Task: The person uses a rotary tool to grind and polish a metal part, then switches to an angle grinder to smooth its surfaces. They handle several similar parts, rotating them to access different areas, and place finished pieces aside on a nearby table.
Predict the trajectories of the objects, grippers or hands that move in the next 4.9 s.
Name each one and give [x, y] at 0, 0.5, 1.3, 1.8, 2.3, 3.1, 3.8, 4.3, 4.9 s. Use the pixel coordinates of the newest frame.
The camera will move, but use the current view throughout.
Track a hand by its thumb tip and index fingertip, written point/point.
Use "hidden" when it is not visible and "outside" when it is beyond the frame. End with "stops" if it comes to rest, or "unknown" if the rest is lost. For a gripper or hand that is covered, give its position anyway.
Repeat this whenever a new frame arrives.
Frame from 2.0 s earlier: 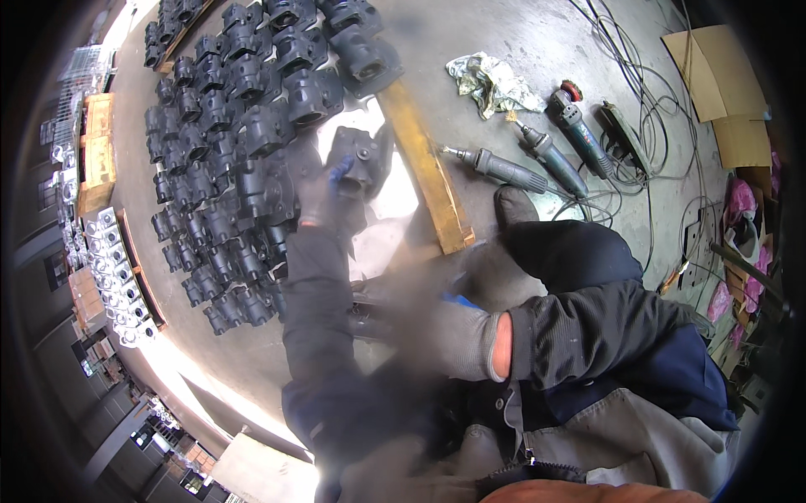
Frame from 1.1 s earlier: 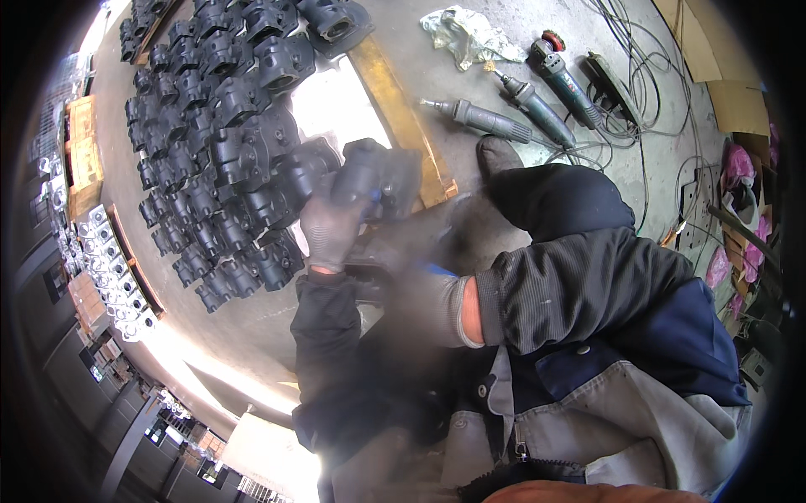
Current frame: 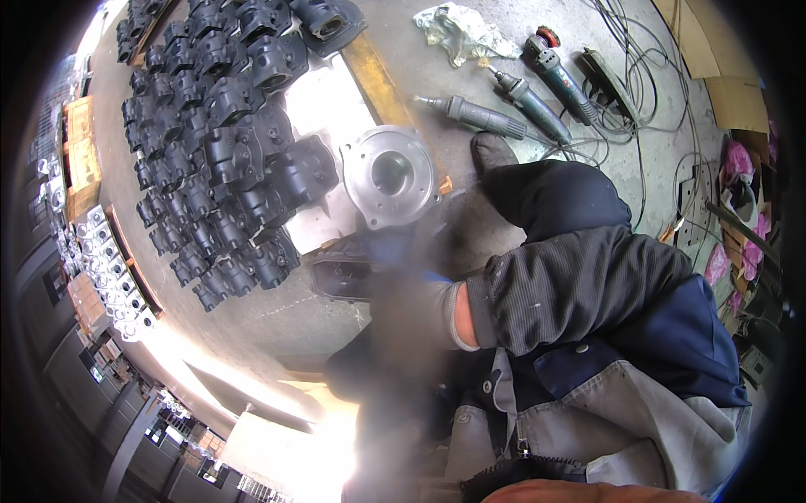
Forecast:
dark metal casting with round flange: [388, 180] [395, 202] [314, 316] [328, 296] [334, 288] [359, 269] [348, 278] stops
angle grinder with red disc: [559, 78] [559, 78] [559, 78] [559, 78] [559, 78] [559, 78] [554, 73] [554, 67] [264, 339]
left hand: [366, 222]/[382, 201] [375, 243]/[391, 219] [340, 332]/[341, 303] [288, 394]/[272, 387] [288, 395]/[272, 380] [291, 365]/[288, 346] [295, 344]/[283, 332] [295, 338]/[287, 328] [323, 341]/[315, 294]
right hand: [408, 329]/[407, 327] [434, 273]/[441, 265] [346, 309]/[316, 294] [365, 297]/[342, 290] [358, 294]/[343, 290] [411, 275]/[413, 272] [538, 71]/[554, 49] [557, 95]/[571, 80] [306, 297]/[261, 206]

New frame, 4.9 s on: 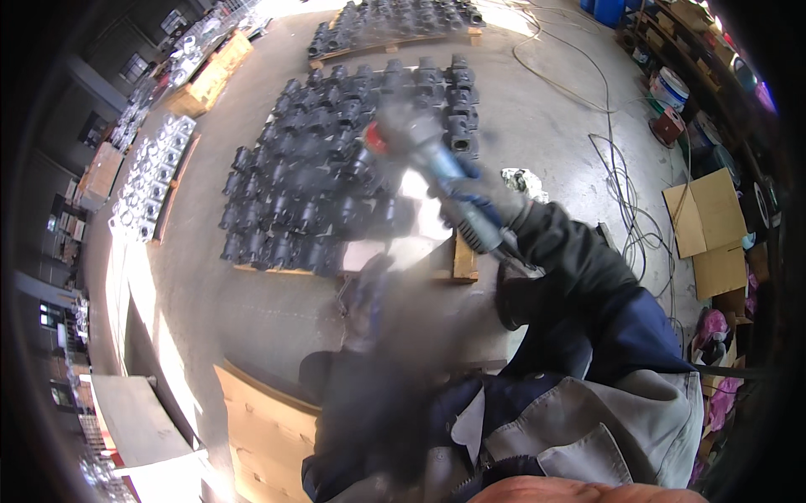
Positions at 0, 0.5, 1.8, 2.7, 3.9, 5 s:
angle grinder with red disc: [438, 170] [404, 334] [414, 300] [394, 313] [400, 330] [397, 333]
left hand: [366, 282]/[377, 259] [395, 312]/[411, 295] [433, 308]/[439, 304] [413, 305]/[416, 311] [422, 323]/[428, 325] [417, 323]/[424, 326]
right hand: [443, 190]/[432, 163] [410, 337]/[396, 323] [435, 326]/[437, 304] [418, 327]/[417, 312] [429, 339]/[426, 327] [422, 342]/[423, 329]

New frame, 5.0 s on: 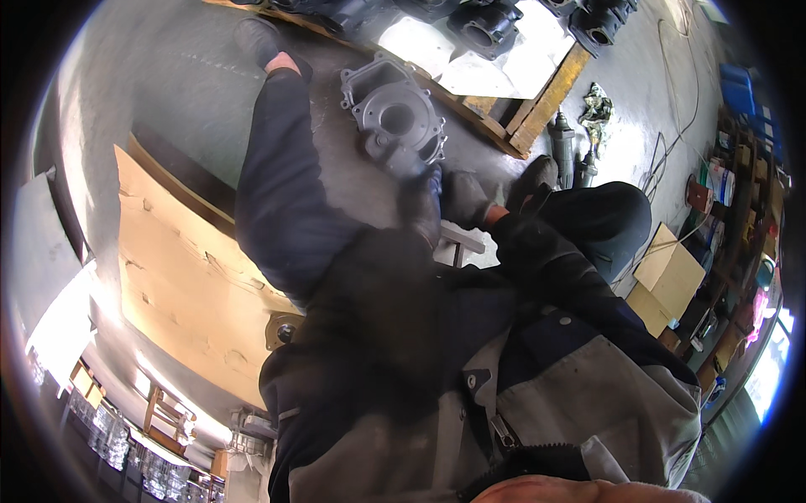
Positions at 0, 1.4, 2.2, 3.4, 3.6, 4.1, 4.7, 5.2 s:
angle grinder with red disc: [413, 169] [414, 150] [429, 166] [427, 142] [413, 146] [413, 145] [418, 176] [446, 135]
left hand: [434, 164]/[439, 172] [425, 150]/[426, 153] [458, 175]/[458, 181] [448, 151]/[432, 154] [426, 141]/[427, 145] [436, 153]/[428, 153] [441, 177]/[443, 178] [465, 143]/[445, 143]
right hand: [430, 193]/[436, 175] [428, 173]/[437, 162] [446, 201]/[454, 180] [436, 173]/[443, 168] [426, 173]/[435, 167] [435, 174]/[437, 165] [440, 196]/[441, 184] [450, 163]/[452, 157]

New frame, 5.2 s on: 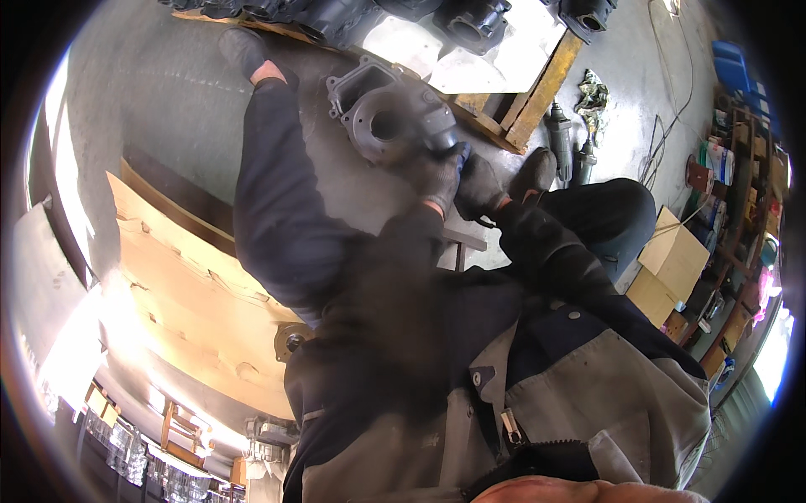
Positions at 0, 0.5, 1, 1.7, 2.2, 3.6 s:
angle grinder with red disc: [440, 136] [410, 145] [432, 153] [424, 176] [423, 184] [428, 150]
left hand: [460, 143]/[440, 143] [422, 153]/[423, 156] [459, 159]/[445, 162] [453, 181]/[454, 182] [456, 188]/[456, 191] [450, 152]/[437, 154]
right hand: [446, 164]/[448, 157] [427, 185]/[432, 174] [446, 184]/[449, 171] [449, 204]/[451, 192] [444, 215]/[448, 190] [443, 182]/[447, 170]

